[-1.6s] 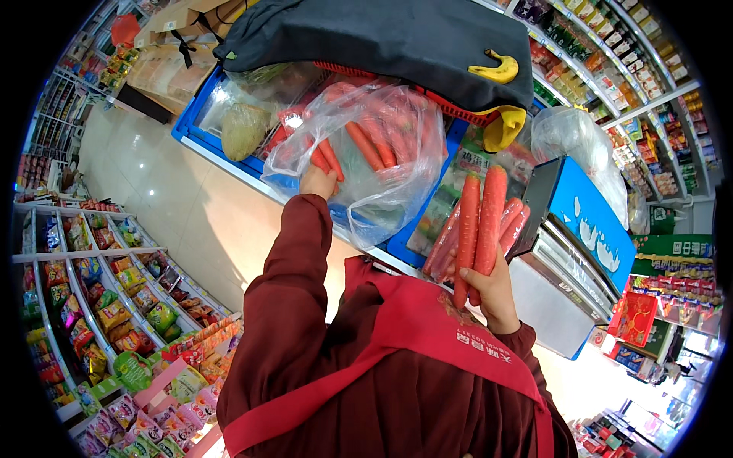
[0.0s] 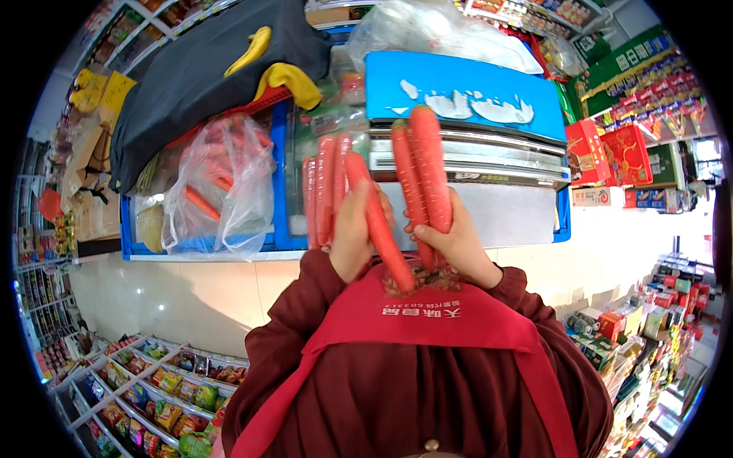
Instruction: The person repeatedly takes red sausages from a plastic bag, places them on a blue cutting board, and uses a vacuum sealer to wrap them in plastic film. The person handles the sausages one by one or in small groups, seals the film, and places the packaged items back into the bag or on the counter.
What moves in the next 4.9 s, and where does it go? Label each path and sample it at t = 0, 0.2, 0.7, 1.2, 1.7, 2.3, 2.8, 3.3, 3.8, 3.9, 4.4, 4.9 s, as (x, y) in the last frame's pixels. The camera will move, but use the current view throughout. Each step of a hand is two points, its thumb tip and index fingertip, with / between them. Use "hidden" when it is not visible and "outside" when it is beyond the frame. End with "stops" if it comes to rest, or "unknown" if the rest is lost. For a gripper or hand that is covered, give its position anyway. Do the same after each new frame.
bundle of red carrots: (421, 183) (484, 183) (476, 114) (464, 108) (456, 109) (461, 114) (472, 116) stops
single red carrot: (379, 221) (487, 210) hidden hidden hidden hidden hidden hidden hidden hidden hidden hidden
clear plastic wrapping film: hidden hidden hidden (484, 150) (484, 150) (484, 150) (484, 150) (484, 150) (491, 147) (499, 142) (495, 86) (484, 116)
left hand: (368, 187)/(380, 196) (461, 238)/(454, 225) (494, 134)/(482, 102) (458, 122)/(476, 94) (401, 81)/(406, 79) (421, 93)/(417, 95) (436, 88)/(435, 96) (398, 88)/(397, 87) (414, 136)/(405, 136) (410, 130)/(407, 130) (419, 58)/(421, 50) (428, 78)/(431, 82)
right hand: (415, 229)/(423, 192) (472, 220)/(483, 191) (473, 138)/(472, 123) (510, 131)/(501, 129) (494, 113)/(492, 97) (496, 94)/(486, 97) (503, 96)/(493, 100) (540, 102)/(531, 102) (530, 148)/(539, 153) (543, 147)/(549, 149) (531, 79)/(523, 68) (499, 90)/(497, 91)

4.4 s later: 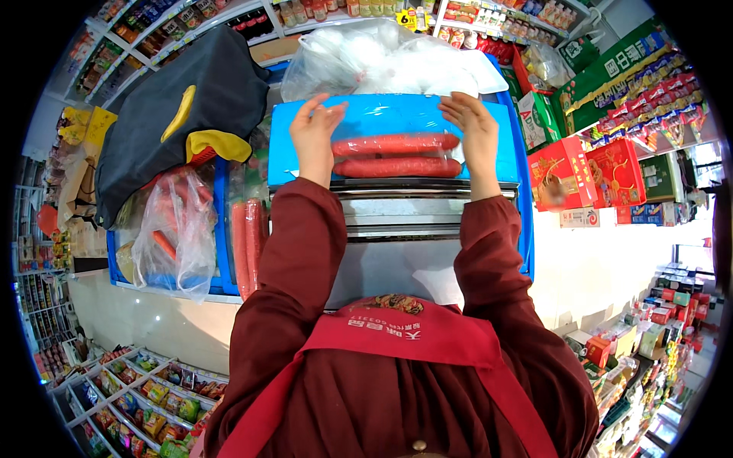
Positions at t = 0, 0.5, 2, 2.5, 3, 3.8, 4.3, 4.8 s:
bundle of red carrots: (396, 156) (390, 159) (390, 251) (391, 252) (391, 263) (396, 258) (395, 247) (397, 247)
clear plastic wrapping film: (395, 132) (392, 167) (392, 242) (377, 248) (377, 248) (398, 232) (398, 220) (400, 212)
small blue cutter slider: (509, 225) (509, 225) (509, 225) (509, 225) (509, 225) (509, 225) (509, 225) (479, 225)
left hand: (322, 105)/(326, 95) (345, 121)/(353, 123) (383, 275)/(394, 248) (396, 261)/(408, 238) (396, 270)/(406, 248) (402, 269)/(410, 233) (397, 248)/(410, 222) (401, 248)/(413, 223)
right hand: (464, 106)/(454, 93) (425, 125)/(429, 124) (427, 267)/(428, 235) (420, 253)/(412, 227) (400, 237)/(379, 216) (433, 261)/(423, 235) (449, 255)/(444, 223) (482, 221)/(484, 219)

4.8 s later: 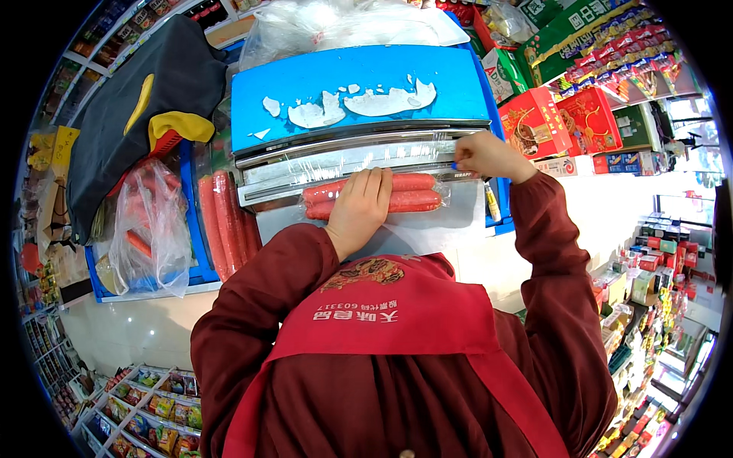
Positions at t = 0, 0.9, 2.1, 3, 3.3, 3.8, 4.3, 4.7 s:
bundle of red carrots: (373, 196) (364, 196) (354, 203) (320, 185) (331, 191) (331, 188) (301, 171) (298, 191)
small blue cutter slider: (456, 166) (256, 195) (256, 195) hidden hidden hidden hidden hidden
left hand: (377, 198)/(387, 169) (385, 200)/(388, 176) (357, 230)/(333, 182) (301, 191)/(281, 168) (324, 192)/(296, 169) (319, 196)/(305, 166) (317, 188)/(341, 163) (297, 180)/(268, 132)
right hand: (458, 164)/(461, 162) (277, 161)/(268, 160) (420, 104)/(426, 130) (384, 128)/(402, 155) (384, 153)/(382, 181) (349, 175)/(343, 152) (357, 217)/(341, 189) (353, 255)/(329, 199)

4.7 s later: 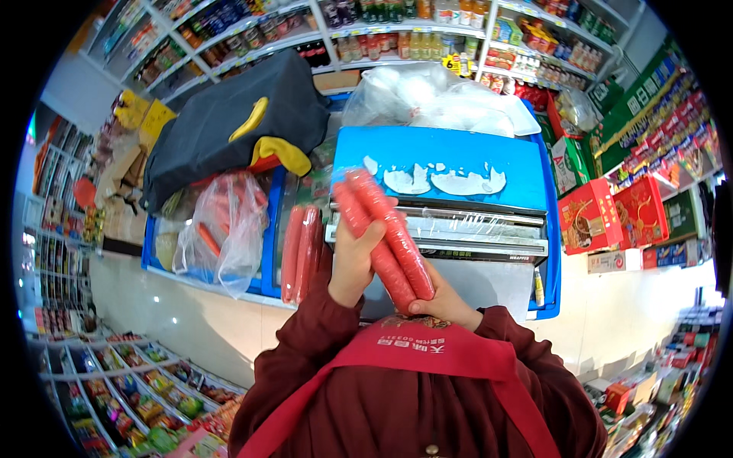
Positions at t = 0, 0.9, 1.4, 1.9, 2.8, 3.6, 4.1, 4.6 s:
bundle of red carrots: (384, 240) (419, 263) (421, 267) (429, 255) (263, 279) (285, 254) (267, 249) (267, 249)
clear plastic bag of carrots: (222, 231) (222, 231) (222, 231) (222, 231) (222, 231) (205, 232) (186, 223) (217, 226)
left hand: (389, 231)/(369, 187) (434, 288)/(423, 237) (436, 288)/(414, 234) (445, 268)/(410, 216) (283, 294)/(280, 270) (200, 182)/(211, 175) (195, 173)/(200, 154) (250, 235)/(251, 238)
right hand: (414, 302)/(404, 255) (420, 261)/(432, 238) (429, 206)/(444, 211) (423, 243)/(418, 224) (252, 286)/(217, 271) (280, 277)/(278, 273) (237, 180)/(237, 174) (243, 203)/(233, 180)

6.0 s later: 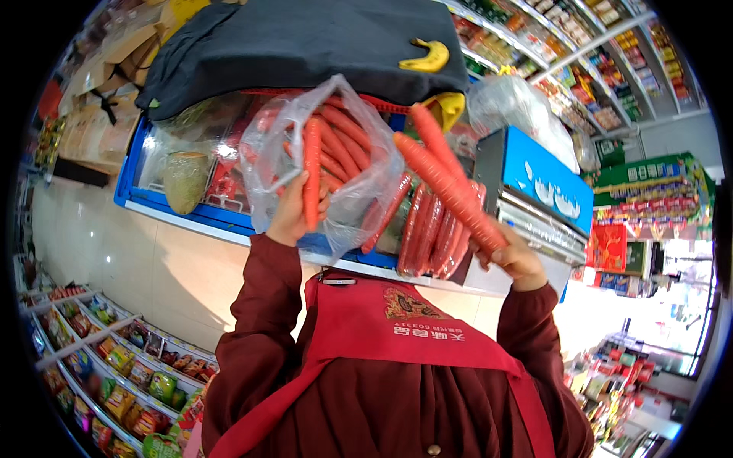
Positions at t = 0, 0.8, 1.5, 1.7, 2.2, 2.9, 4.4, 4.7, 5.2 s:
pair of red carrots: (449, 181) (552, 185) (555, 201) stops
single red carrot: (312, 172) (512, 225) (575, 188) (567, 194) (563, 196) (581, 202) (591, 209) stops
clear plastic wrapping film: hidden hidden (559, 232) (559, 232) (559, 232) (559, 232) (556, 230) (554, 245) (527, 251)
left hand: (306, 169)/(325, 177) (495, 244)/(488, 222) (556, 188)/(560, 176) (549, 192)/(553, 180) (535, 171)/(529, 172) (543, 207)/(548, 183) (526, 206)/(526, 206) (520, 236)/(524, 239) (513, 245)/(514, 237)
right hand: (499, 256)/(471, 225) (569, 214)/(562, 187) (574, 207)/(572, 188) (574, 203)/(569, 194) (563, 209)/(566, 197) (578, 219)/(584, 216) (590, 241)/(594, 242) (591, 261)/(592, 268) (552, 275)/(552, 277)

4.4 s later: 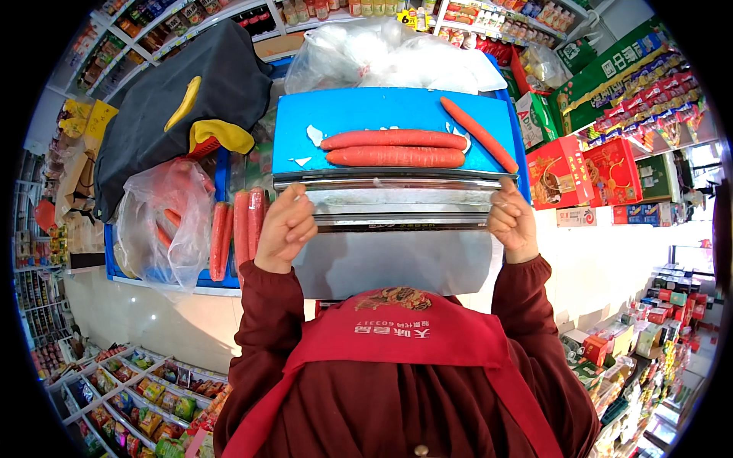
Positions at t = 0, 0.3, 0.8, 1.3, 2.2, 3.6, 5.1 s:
pair of red carrots: (395, 149) (395, 149) (395, 149) (395, 149) (395, 149) (395, 149) (392, 246)
clear plastic wrapping film: (401, 197) (400, 222) (396, 236) (407, 234) (400, 233) (398, 139) (393, 209)
left hand: (300, 193)/(300, 193) (304, 235)/(309, 238) (329, 243)/(321, 234) (355, 230)/(348, 230) (325, 225)/(335, 237) (333, 101)/(345, 112) (362, 260)/(356, 227)
right hand: (504, 188)/(512, 188) (506, 226)/(512, 237) (472, 254)/(469, 258) (472, 253)/(469, 259) (475, 255)/(472, 261) (460, 109)/(446, 103) (440, 262)/(441, 229)

